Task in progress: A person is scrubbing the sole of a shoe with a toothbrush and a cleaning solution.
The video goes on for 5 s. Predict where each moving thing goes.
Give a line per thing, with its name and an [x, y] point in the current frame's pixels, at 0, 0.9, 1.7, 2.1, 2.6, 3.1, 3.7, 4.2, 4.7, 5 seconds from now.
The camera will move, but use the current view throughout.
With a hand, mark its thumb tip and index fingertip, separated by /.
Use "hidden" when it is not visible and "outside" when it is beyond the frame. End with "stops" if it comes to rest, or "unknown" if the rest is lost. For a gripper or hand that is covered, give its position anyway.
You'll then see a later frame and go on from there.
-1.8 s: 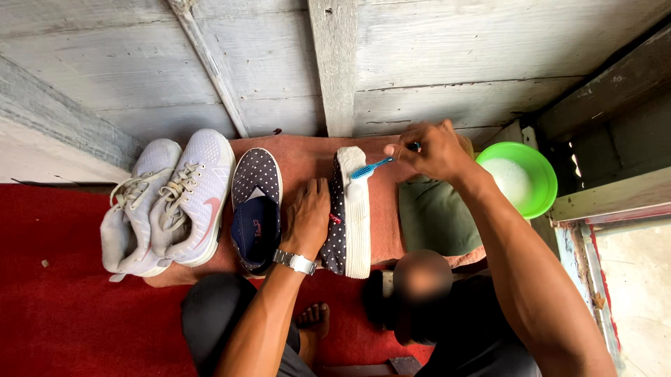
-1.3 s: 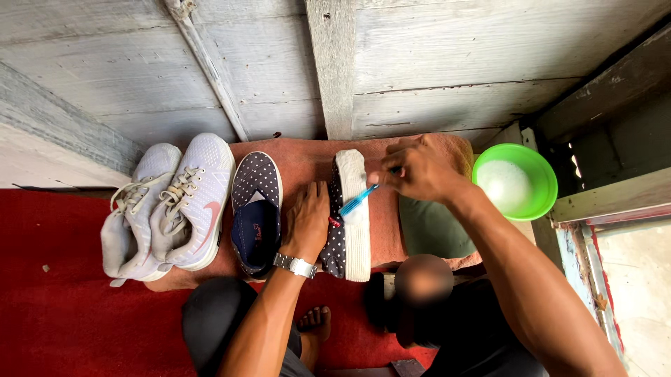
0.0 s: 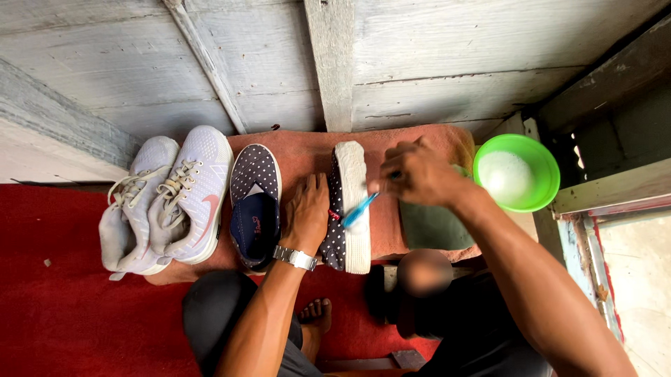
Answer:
blue toothbrush: [370, 199] [377, 197] [373, 220] [371, 224] [381, 203] [380, 204] [383, 194] [386, 191] [379, 207] [377, 213]
left hand: [319, 195]/[323, 180] [319, 196]/[322, 178] [319, 197]/[321, 175] [321, 196]/[323, 178] [321, 196]/[322, 181] [323, 182]/[327, 170] [320, 176]/[330, 170] [317, 182]/[321, 169] stops
right hand: [372, 190]/[385, 189] [381, 188]/[398, 184] [371, 213]/[390, 205] [374, 218]/[386, 213] [385, 193]/[401, 189] [378, 196]/[399, 193] [382, 185]/[397, 183] [388, 182]/[404, 180] [380, 203]/[394, 195] [382, 205]/[390, 202]

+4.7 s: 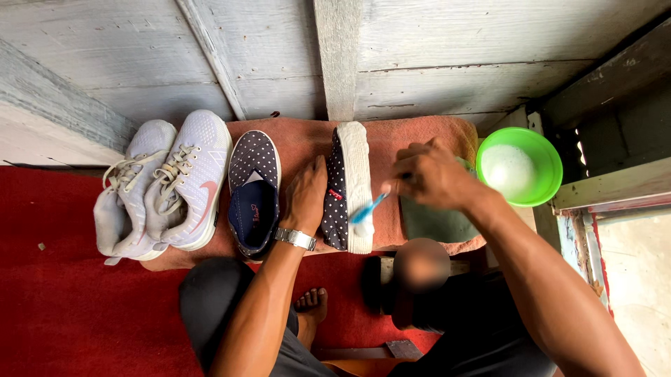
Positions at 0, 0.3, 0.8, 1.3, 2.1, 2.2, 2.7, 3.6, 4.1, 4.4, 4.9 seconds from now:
blue toothbrush: [380, 199] [377, 204] [386, 188] [379, 208] [374, 225] [385, 208] [376, 218] [380, 197] [379, 190] [377, 191] [381, 161]
right hand: [381, 194]/[394, 187] [382, 196]/[390, 194] [390, 180]/[404, 177] [385, 202]/[395, 196] [383, 209]/[390, 203] [385, 204]/[397, 195] [378, 211]/[386, 201] [384, 189]/[402, 181] [381, 183]/[401, 179] [378, 182]/[404, 182] [389, 155]/[411, 157]

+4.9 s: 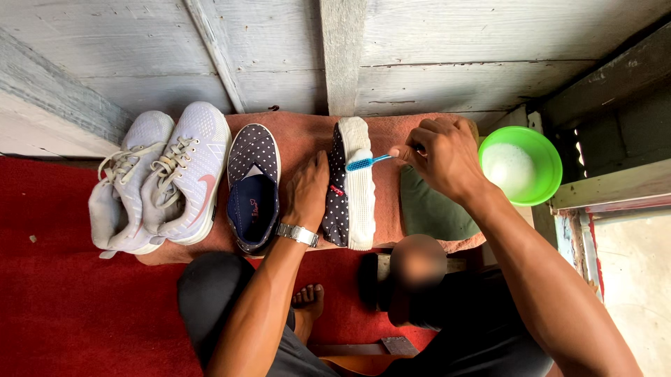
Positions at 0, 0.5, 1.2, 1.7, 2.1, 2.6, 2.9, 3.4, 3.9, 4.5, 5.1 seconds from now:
blue toothbrush: [383, 157] [383, 173] [386, 167] [384, 165] [385, 128] [388, 127] [385, 140] [395, 145] [402, 177] [390, 150] [387, 148]
left hand: [319, 172]/[321, 156] [319, 172]/[322, 154] [318, 173]/[321, 153] [318, 173]/[322, 153] [319, 173]/[322, 154] [319, 174]/[321, 154] [319, 172]/[323, 153] [319, 172]/[323, 154] [318, 172]/[321, 153] [315, 179]/[321, 154] [302, 141]/[311, 139]
right hand: [392, 152]/[414, 154] [388, 168]/[413, 172] [393, 162]/[417, 164] [392, 158]/[416, 161] [397, 126]/[409, 137] [400, 127]/[403, 150] [400, 140]/[398, 166] [410, 153]/[409, 171] [412, 184]/[412, 202] [405, 148]/[417, 161] [400, 142]/[409, 161]

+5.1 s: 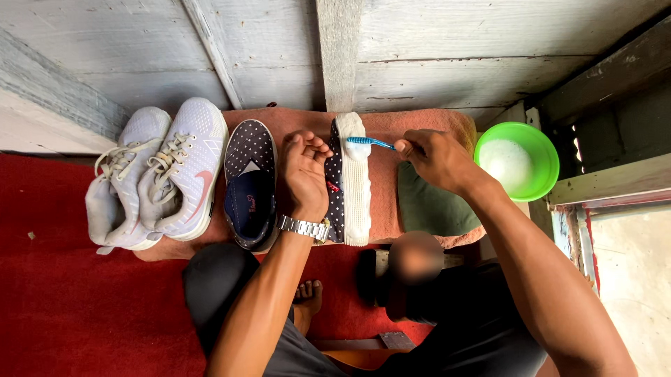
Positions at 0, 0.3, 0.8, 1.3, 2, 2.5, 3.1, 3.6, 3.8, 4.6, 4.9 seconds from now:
blue toothbrush: [384, 145] [391, 143] [385, 161] [384, 157] [385, 151] [382, 160] [386, 153] [392, 152] [390, 159] [395, 147] [396, 142]
navy polka-dot slip-on shoe: [347, 180] [347, 180] [347, 180] [347, 179] [344, 175] [340, 172] [338, 164] [341, 163] [342, 164] [343, 155] [343, 152]
left hand: [299, 138]/[308, 135] [291, 146]/[305, 149] [306, 143]/[318, 151] [327, 166]/[328, 174] [334, 146]/[337, 163] [330, 141]/[337, 154] [325, 140]/[335, 147] [326, 135]/[336, 143] [329, 133]/[340, 141] [331, 116]/[341, 126] [330, 117]/[338, 127]
right hand: [397, 138]/[406, 158] [404, 141]/[416, 153] [398, 159]/[405, 164] [399, 153]/[408, 160] [401, 149]/[409, 157] [394, 158]/[405, 165] [398, 149]/[409, 158] [402, 150]/[413, 157] [401, 155]/[412, 159] [409, 141]/[424, 145] [408, 140]/[423, 144]

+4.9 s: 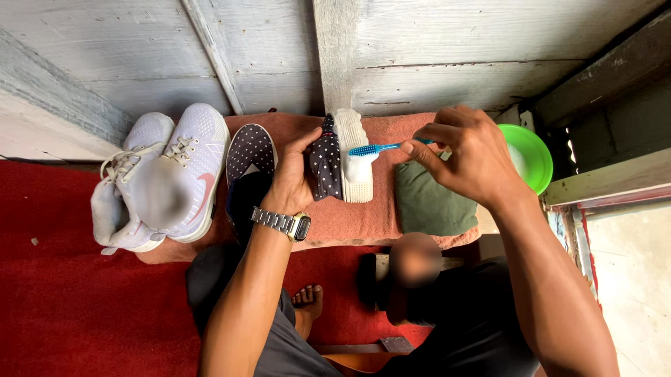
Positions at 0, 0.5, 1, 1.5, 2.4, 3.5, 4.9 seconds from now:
blue toothbrush: [393, 147] [386, 152] [386, 162] [393, 149] [394, 148] [386, 178] [390, 168]
left hand: [329, 123]/[337, 133] [320, 115]/[331, 121] [330, 117]/[339, 126] [331, 120]/[339, 130] stops
right hand: [405, 144]/[419, 148] [401, 146]/[412, 146] [398, 156]/[412, 156] [407, 146]/[419, 148] [408, 146]/[422, 150] [391, 174]/[403, 171] [401, 166]/[420, 157]

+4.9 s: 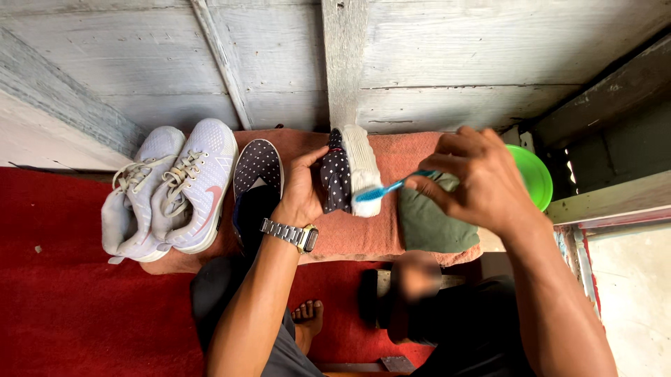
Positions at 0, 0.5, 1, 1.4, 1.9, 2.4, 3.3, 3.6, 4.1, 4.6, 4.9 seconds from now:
blue toothbrush: [395, 185] [397, 188] [389, 201] [408, 195] [396, 203] [395, 188] [381, 194] [380, 189] [380, 154] [385, 143] [384, 138]
navy polka-dot slip-on shoe: [349, 173] [349, 176] [350, 179] [345, 175] [351, 178] [348, 190] [349, 209] stops
left hand: [339, 144]/[342, 149] [340, 154]/[344, 157] [345, 158]/[348, 160] [333, 154]/[338, 156] [342, 155]/[344, 159] [339, 174]/[339, 174] [336, 207]/[333, 205] [331, 204]/[331, 204] [335, 185]/[344, 191] [343, 186]/[347, 187] [344, 188]/[347, 186]
right hand: [406, 184]/[425, 175] [409, 186]/[423, 180] [397, 200]/[412, 193] [427, 194]/[429, 180] [414, 206]/[422, 204] [415, 190]/[414, 193] [396, 190]/[398, 194] [394, 185]/[397, 187] [398, 157]/[405, 158] [403, 147]/[410, 151] [406, 143]/[408, 143]

